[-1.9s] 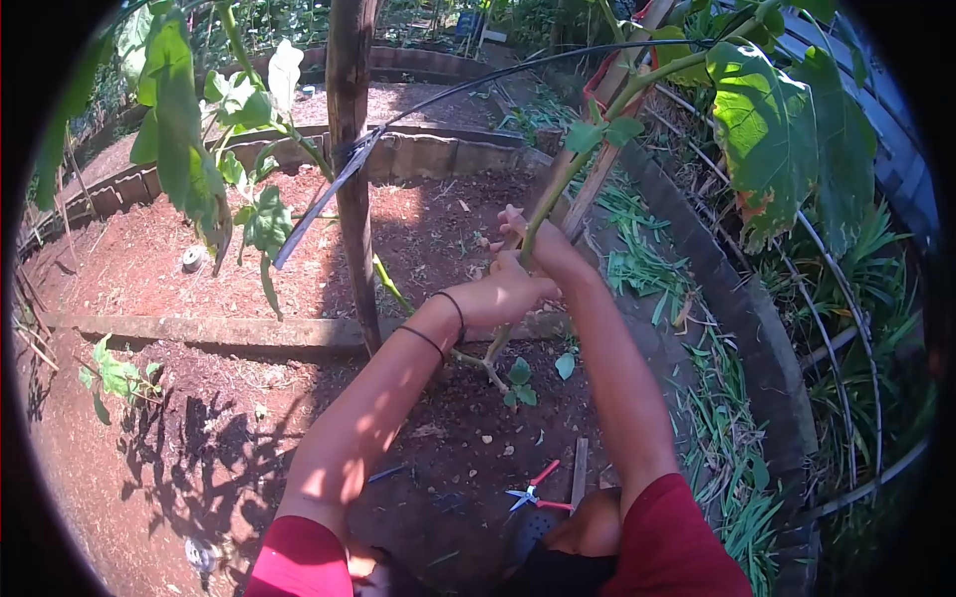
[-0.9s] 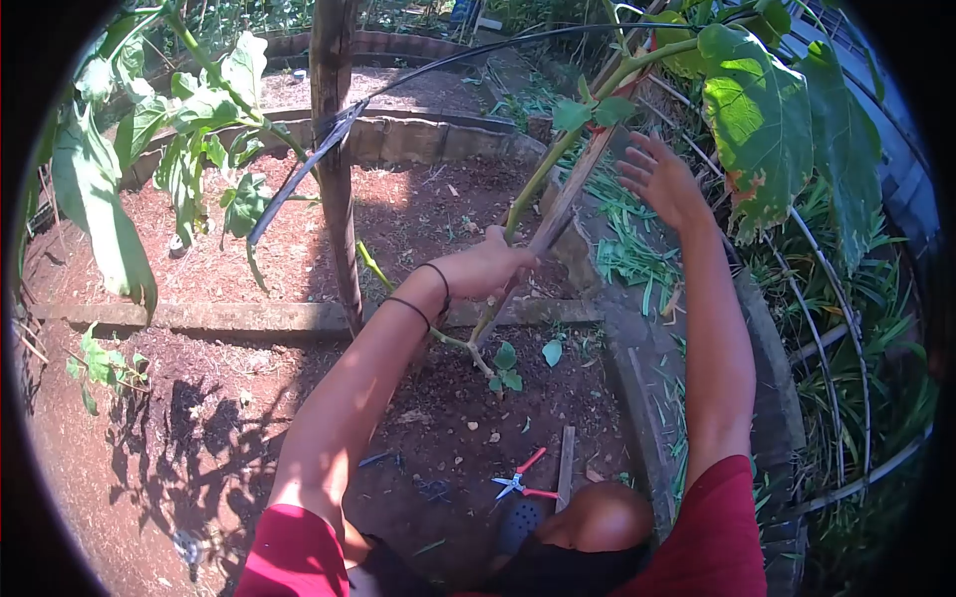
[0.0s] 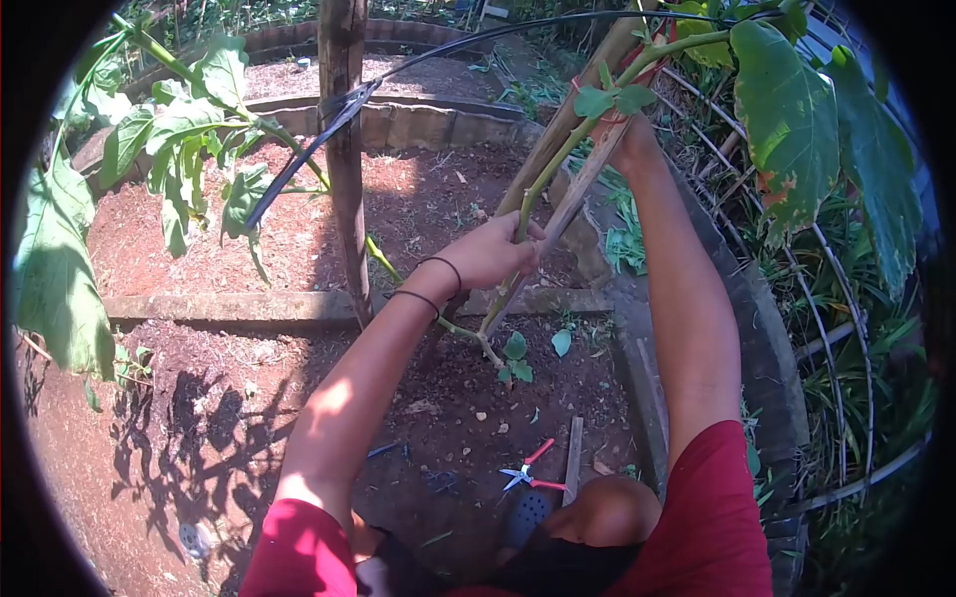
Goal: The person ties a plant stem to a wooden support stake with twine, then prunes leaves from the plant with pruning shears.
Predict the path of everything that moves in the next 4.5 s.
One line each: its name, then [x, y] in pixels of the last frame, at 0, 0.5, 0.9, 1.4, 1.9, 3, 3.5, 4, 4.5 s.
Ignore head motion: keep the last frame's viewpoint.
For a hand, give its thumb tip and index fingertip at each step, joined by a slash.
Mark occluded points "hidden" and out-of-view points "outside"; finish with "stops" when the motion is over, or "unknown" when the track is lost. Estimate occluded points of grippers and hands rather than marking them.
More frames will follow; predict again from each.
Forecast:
thick brown wooden stake: [535, 164] [533, 169] [515, 197] [507, 182] [473, 191] [587, 152] [685, 136] [716, 154] [701, 235]
red twine: [632, 82] [632, 82] [632, 82] hidden hidden [645, 71] [670, 99] [685, 96] [672, 163]
left hand: [532, 249]/[537, 238] [505, 213]/[503, 217] [506, 233]/[493, 216] [507, 204]/[502, 186] [512, 157]/[502, 140] [542, 170]/[553, 186] [530, 171]/[554, 190] [528, 173]/[551, 192] [525, 168]/[547, 187]
right hand: [613, 87]/[592, 81] [618, 84]/[598, 76] [626, 87]/[607, 82] [634, 69]/[614, 70] [630, 70]/[611, 67] [639, 75]/[643, 75] [704, 94]/[717, 90] [715, 95]/[728, 93] [695, 200]/[708, 195]

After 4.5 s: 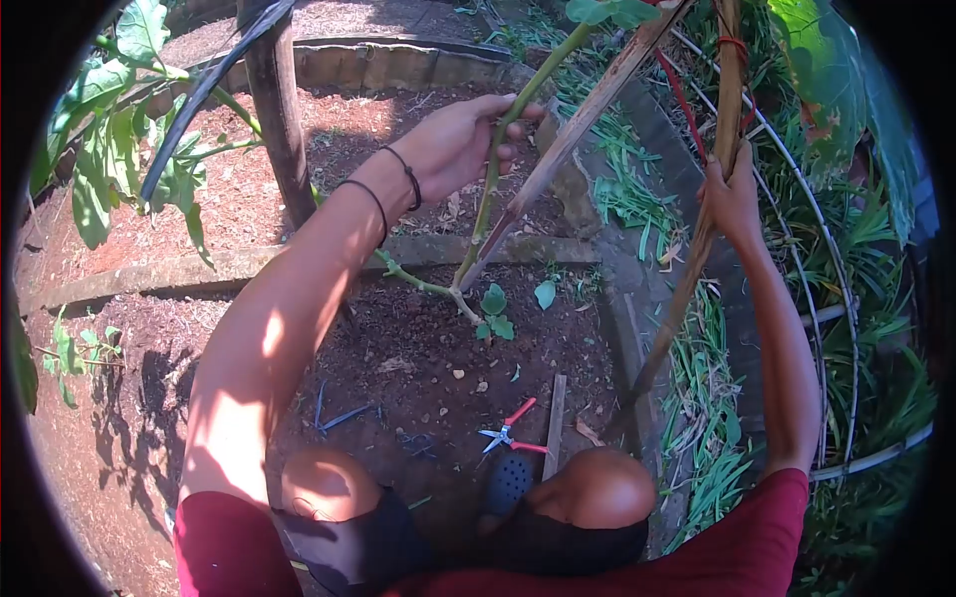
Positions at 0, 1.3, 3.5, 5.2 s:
thick brown wooden stake: [717, 194] [751, 277] [738, 360] [689, 324]
red twine: [686, 110] [698, 180] [675, 227] [669, 220]
left hand: [513, 96]/[540, 120] [517, 98]/[529, 125] [742, 194]/[734, 172] [750, 89]/[771, 112]
right hand: [710, 155]/[724, 151] [757, 283]/[735, 275] [731, 287]/[724, 299] [676, 412]/[676, 406]

